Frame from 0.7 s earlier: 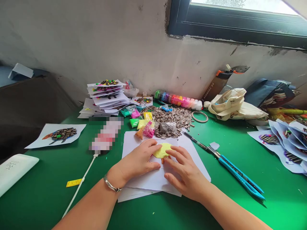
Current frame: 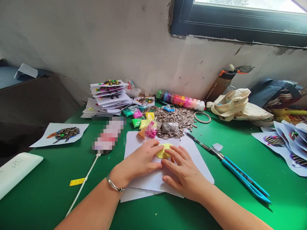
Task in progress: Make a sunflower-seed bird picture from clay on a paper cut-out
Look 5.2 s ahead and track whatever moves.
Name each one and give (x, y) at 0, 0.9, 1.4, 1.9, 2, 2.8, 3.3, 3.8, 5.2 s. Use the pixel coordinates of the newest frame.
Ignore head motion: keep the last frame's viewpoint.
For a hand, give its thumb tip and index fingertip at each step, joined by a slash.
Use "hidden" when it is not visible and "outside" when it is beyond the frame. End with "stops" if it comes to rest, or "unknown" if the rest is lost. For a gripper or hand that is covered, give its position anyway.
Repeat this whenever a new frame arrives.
right hand: (166, 176)/(162, 164) (167, 175)/(162, 165) (168, 174)/(163, 163) (169, 173)/(165, 163) (170, 173)/(165, 163) (169, 175)/(163, 163) (170, 177)/(163, 164) (168, 181)/(162, 164) (175, 171)/(172, 162)

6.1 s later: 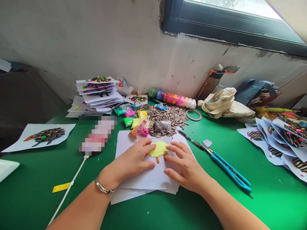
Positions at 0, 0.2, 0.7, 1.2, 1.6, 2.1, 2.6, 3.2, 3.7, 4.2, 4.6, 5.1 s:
left hand: (154, 164)/(160, 151) (154, 164)/(160, 151) (154, 164)/(159, 151) (154, 164)/(158, 152) (154, 164)/(159, 152) (155, 164)/(159, 151) (154, 164)/(159, 151) (155, 164)/(158, 143) (148, 144)/(153, 140) (146, 141)/(150, 140) (143, 139)/(145, 142) (138, 121)/(138, 130)
right hand: (167, 170)/(164, 160) (167, 169)/(164, 161) (168, 170)/(164, 160) (165, 175)/(159, 161) (163, 176)/(158, 161) (163, 177)/(156, 161) (160, 179)/(156, 159) (170, 156)/(169, 141) (170, 158)/(167, 147) (170, 157)/(167, 149) (169, 156)/(166, 154) (168, 136)/(164, 134)

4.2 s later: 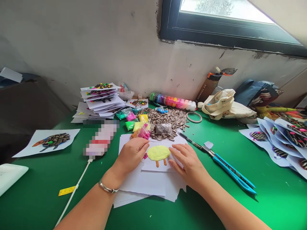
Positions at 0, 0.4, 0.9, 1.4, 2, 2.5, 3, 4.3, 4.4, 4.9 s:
bag of magenta clay: (144, 133) (143, 133) (145, 133) (145, 132) (144, 132) (144, 132) (148, 129) (143, 148) stops
bag of orange clay: (135, 134) (135, 134) hidden hidden (135, 123) hidden hidden hidden hidden hidden
left hand: (147, 143)/(151, 143) (145, 142)/(146, 145) (140, 124)/(139, 133) (147, 138)/(148, 127) (138, 124)/(138, 123) (137, 124)/(137, 132) (138, 127)/(136, 122) (154, 133)/(150, 143) (153, 133)/(149, 142) (149, 131)/(147, 143)
right hand: (171, 159)/(168, 151) (170, 158)/(167, 156) (169, 138)/(165, 136) (169, 141)/(166, 141) (169, 139)/(165, 138) (157, 129)/(157, 131) (153, 122)/(149, 123) (153, 133)/(159, 139) (154, 131)/(159, 139) (153, 136)/(156, 143)

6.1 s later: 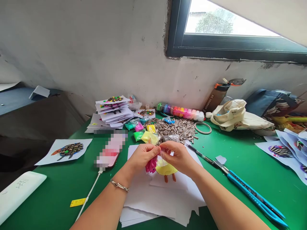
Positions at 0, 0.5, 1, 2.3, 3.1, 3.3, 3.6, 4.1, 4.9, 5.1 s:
bag of magenta clay: (152, 164) (152, 163) (152, 164) (146, 143) (145, 144) hidden hidden hidden hidden hidden
bag of teal clay: (135, 121) (135, 121) (135, 121) (140, 120) (145, 123) (148, 134) (152, 139) (152, 144) (150, 144) (148, 144)
left hand: (162, 148)/(154, 159) (161, 145)/(154, 159) (163, 148)/(155, 161) (143, 142)/(145, 136) (143, 133)/(133, 123) (152, 138)/(143, 127) (157, 142)/(152, 136) (157, 142)/(155, 142) (158, 142)/(154, 144) (156, 141)/(153, 144)
right hand: (162, 152)/(158, 154) (162, 153)/(157, 153) (160, 155)/(157, 154) (145, 117)/(148, 117) (154, 122)/(155, 125) (157, 136)/(160, 138) (158, 142)/(165, 146) (161, 144)/(166, 149) (162, 145)/(166, 149) (164, 142)/(166, 151)

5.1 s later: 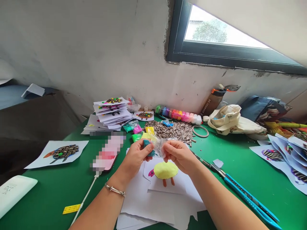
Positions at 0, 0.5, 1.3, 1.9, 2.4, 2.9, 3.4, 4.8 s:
bag of teal clay: (149, 147) (151, 149) (151, 150) (152, 151) (153, 151) (153, 153) (157, 140) (155, 152)
left hand: (156, 144)/(153, 147) (157, 147)/(154, 148) (157, 147)/(156, 149) (157, 147)/(156, 150) (156, 145)/(155, 149) (157, 148)/(158, 151) (158, 145)/(150, 133) (162, 152)/(160, 157)
right hand: (165, 145)/(165, 154) (163, 150)/(168, 157) (162, 148)/(164, 155) (161, 154)/(164, 158) (163, 156)/(162, 157) (164, 150)/(166, 158) (163, 147)/(166, 150) (164, 152)/(161, 160)

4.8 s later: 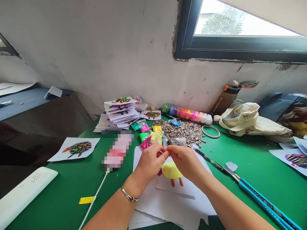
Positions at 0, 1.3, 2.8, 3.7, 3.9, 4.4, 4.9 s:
bag of teal clay: (163, 151) (157, 142) (160, 142) (162, 146) (162, 145) (165, 147) (170, 150)
left hand: (170, 151)/(168, 156) (165, 142)/(162, 143) (165, 144)/(163, 148) (168, 146)/(165, 152) (169, 146)/(166, 150) (170, 148)/(167, 152) (176, 154)/(172, 159)
right hand: (172, 151)/(168, 159) (170, 144)/(172, 149) (171, 146)/(174, 153) (172, 154)/(174, 153) (170, 150)/(172, 152) (171, 155)/(173, 151) (179, 155)/(179, 159)

